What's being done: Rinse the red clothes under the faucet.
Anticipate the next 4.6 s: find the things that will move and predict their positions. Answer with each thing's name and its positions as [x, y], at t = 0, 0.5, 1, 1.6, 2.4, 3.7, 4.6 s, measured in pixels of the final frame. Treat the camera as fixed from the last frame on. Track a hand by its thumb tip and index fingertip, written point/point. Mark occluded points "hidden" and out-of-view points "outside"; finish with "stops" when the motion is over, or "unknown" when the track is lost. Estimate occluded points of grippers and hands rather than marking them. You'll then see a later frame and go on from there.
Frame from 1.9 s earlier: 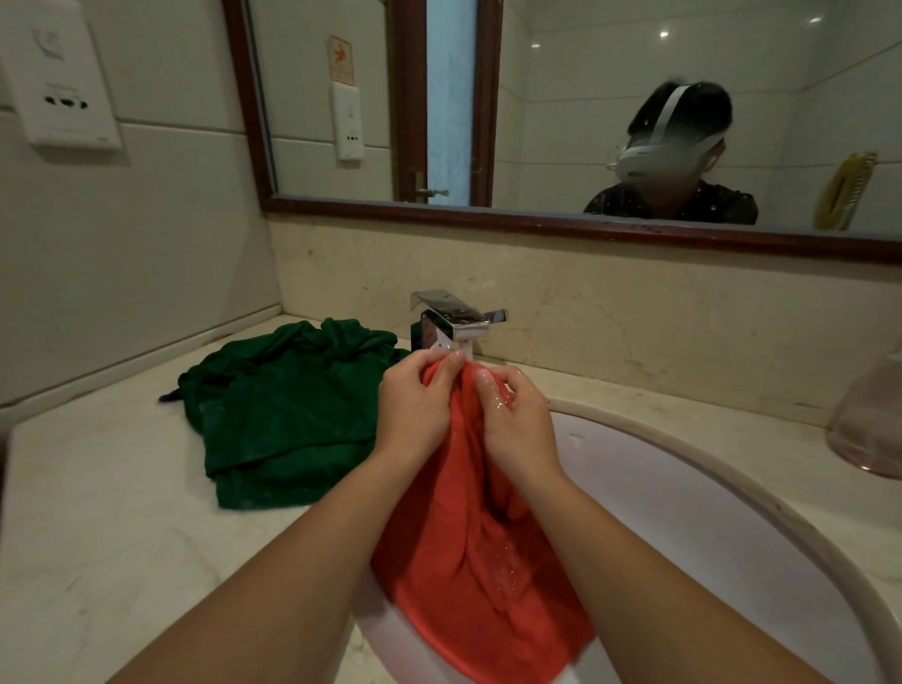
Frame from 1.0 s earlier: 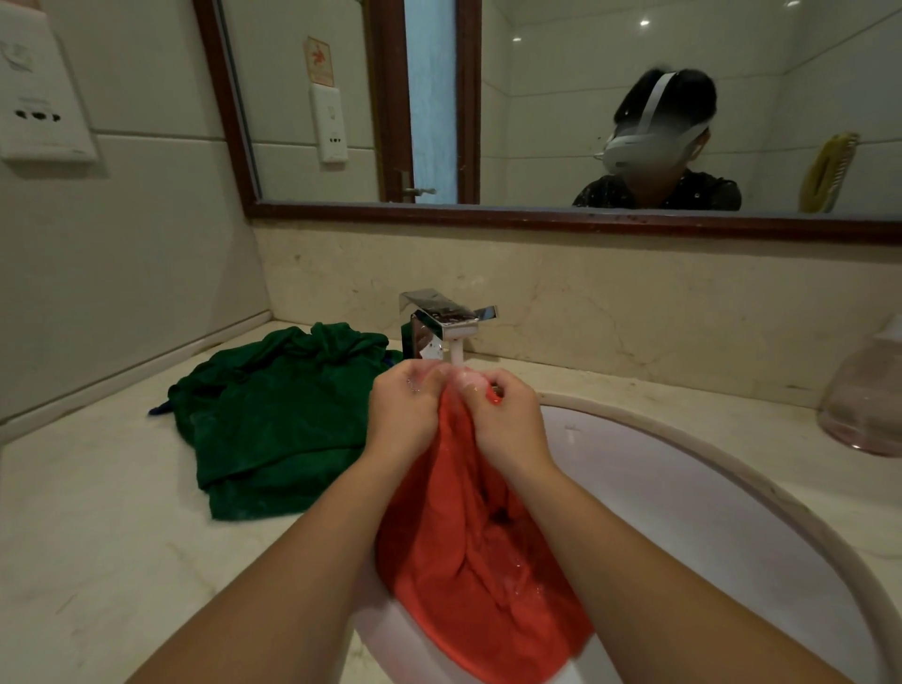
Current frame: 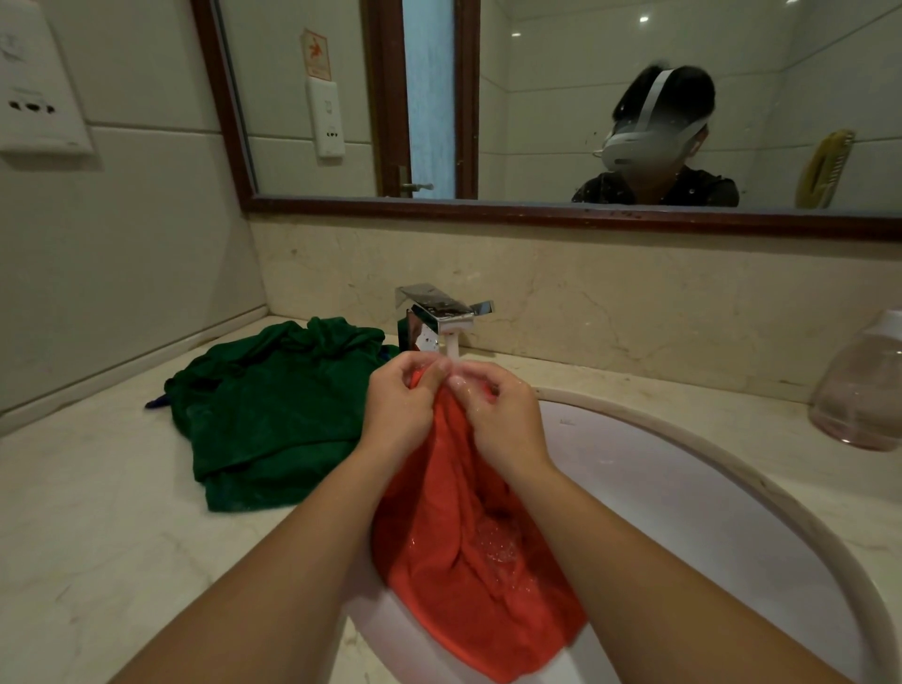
red cloth: [469, 536] [469, 534] [477, 529] [478, 529] [484, 523] stops
left hand: [440, 362]/[444, 360] [443, 363]/[446, 360] [466, 367]/[457, 368] [447, 360]/[444, 351] [427, 350]/[439, 353] [438, 358]/[444, 352] [439, 355]/[445, 350]
right hand: [455, 377]/[453, 363] [459, 374]/[454, 366] [494, 360]/[485, 357] [463, 371]/[458, 367] [453, 371]/[452, 383] [461, 371]/[456, 356] [459, 372]/[458, 355]

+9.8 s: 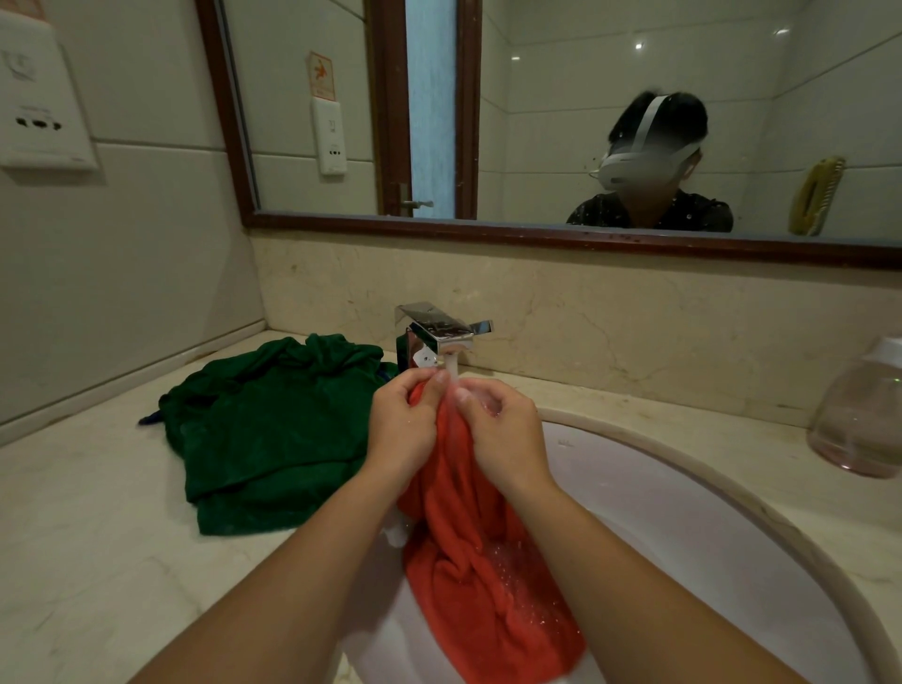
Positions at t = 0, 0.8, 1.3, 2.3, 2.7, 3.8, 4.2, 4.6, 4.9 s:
red cloth: [475, 544] [474, 543] [477, 540] [478, 533] [475, 533] [477, 526] [477, 537] [473, 529] [473, 529]
left hand: [442, 374]/[448, 373] [442, 372]/[449, 374] [451, 370]/[455, 381] [458, 377]/[463, 396] [437, 373]/[442, 385] [452, 375]/[452, 381] [423, 362]/[425, 357] [431, 372]/[434, 370] [453, 378]/[451, 379]
right hand: [460, 393]/[455, 382] [466, 383]/[461, 377] [482, 371]/[473, 370] [482, 379]/[476, 377] [464, 387]/[462, 380] [472, 385]/[471, 374] [450, 389]/[450, 383] [475, 385]/[466, 390] [473, 383]/[466, 374]

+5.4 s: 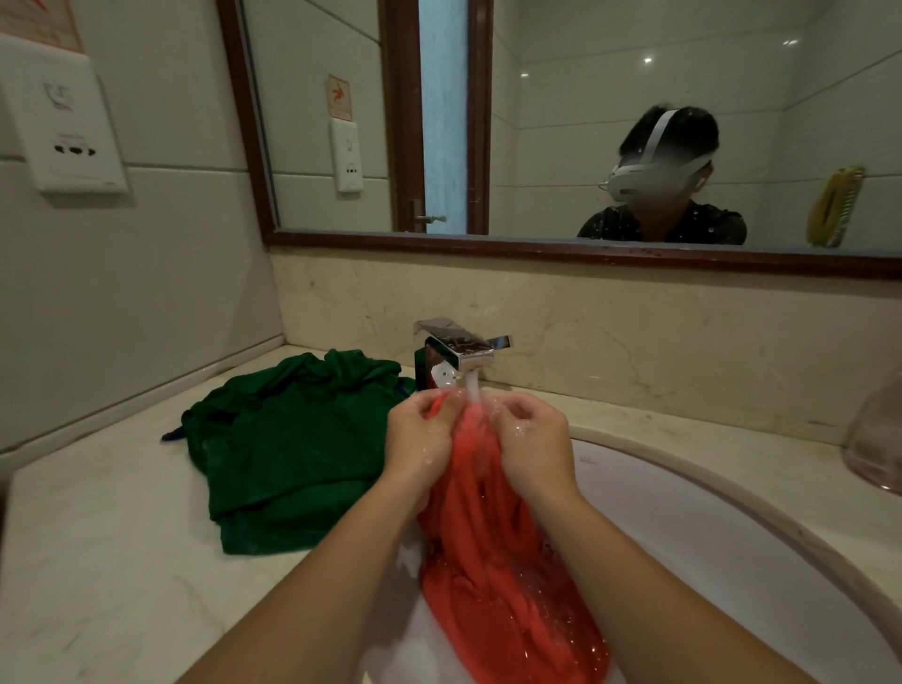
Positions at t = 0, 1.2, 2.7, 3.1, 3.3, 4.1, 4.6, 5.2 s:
left hand: [468, 391]/[466, 392] [460, 393]/[459, 387] [462, 396]/[461, 390] [456, 399]/[459, 391] [449, 395]/[456, 395] [474, 389]/[496, 394] [458, 396]/[469, 392] [455, 392]/[459, 379]
right hand: [490, 405]/[481, 399] [482, 405]/[478, 420] [488, 403]/[478, 399] [487, 407]/[479, 401] [480, 400]/[480, 392] [492, 391]/[473, 388] [483, 403]/[475, 404] [468, 407]/[459, 404]

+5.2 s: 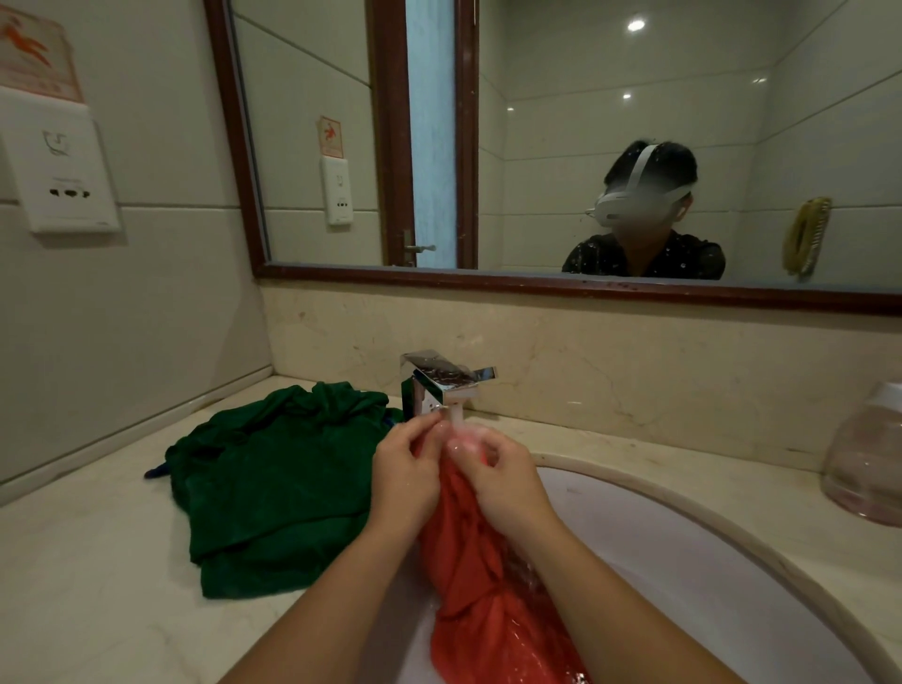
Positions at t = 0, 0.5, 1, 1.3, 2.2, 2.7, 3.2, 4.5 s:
left hand: [440, 425]/[444, 411] [465, 436]/[474, 425] [434, 423]/[438, 410] [442, 428]/[447, 414] [463, 441]/[472, 420] [447, 425]/[453, 410] [463, 439]/[472, 417] [434, 426]/[448, 410]
right hand: [453, 440]/[444, 437] [484, 426]/[473, 415] [454, 429]/[451, 433] [466, 438]/[466, 424] [475, 425]/[468, 418] [475, 425]/[458, 417] [480, 425]/[469, 417] [467, 430]/[460, 426]

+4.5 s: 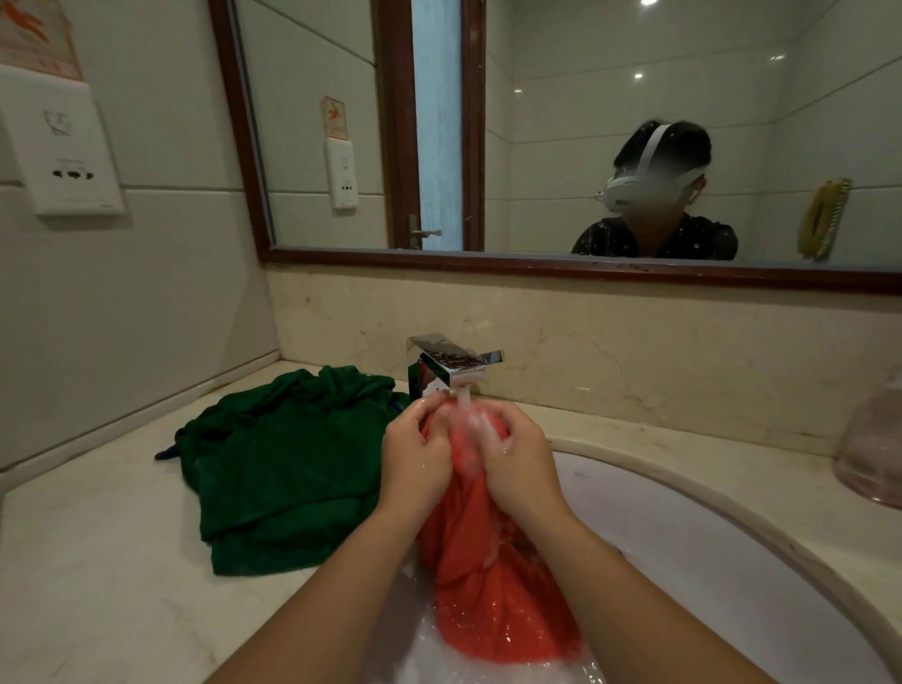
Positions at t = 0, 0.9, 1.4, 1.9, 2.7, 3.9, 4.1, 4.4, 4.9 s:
red cloth: [482, 547] [486, 537] [485, 536] [480, 535] [482, 534] [472, 533] [483, 527] [480, 515] [482, 523]
left hand: [441, 409]/[455, 393] [443, 408]/[456, 394] [445, 407]/[459, 396] [429, 397]/[439, 378] [429, 394]/[432, 382] [425, 397]/[427, 384] [442, 401]/[443, 389] [427, 395]/[432, 383] [438, 397]/[439, 385]
right hand: [474, 413]/[468, 410] [472, 412]/[472, 403] [480, 413]/[479, 403] [460, 416]/[457, 405] [466, 414]/[468, 403] [472, 425]/[474, 402] [500, 412]/[492, 398] [486, 407]/[479, 395] [492, 410]/[490, 398]

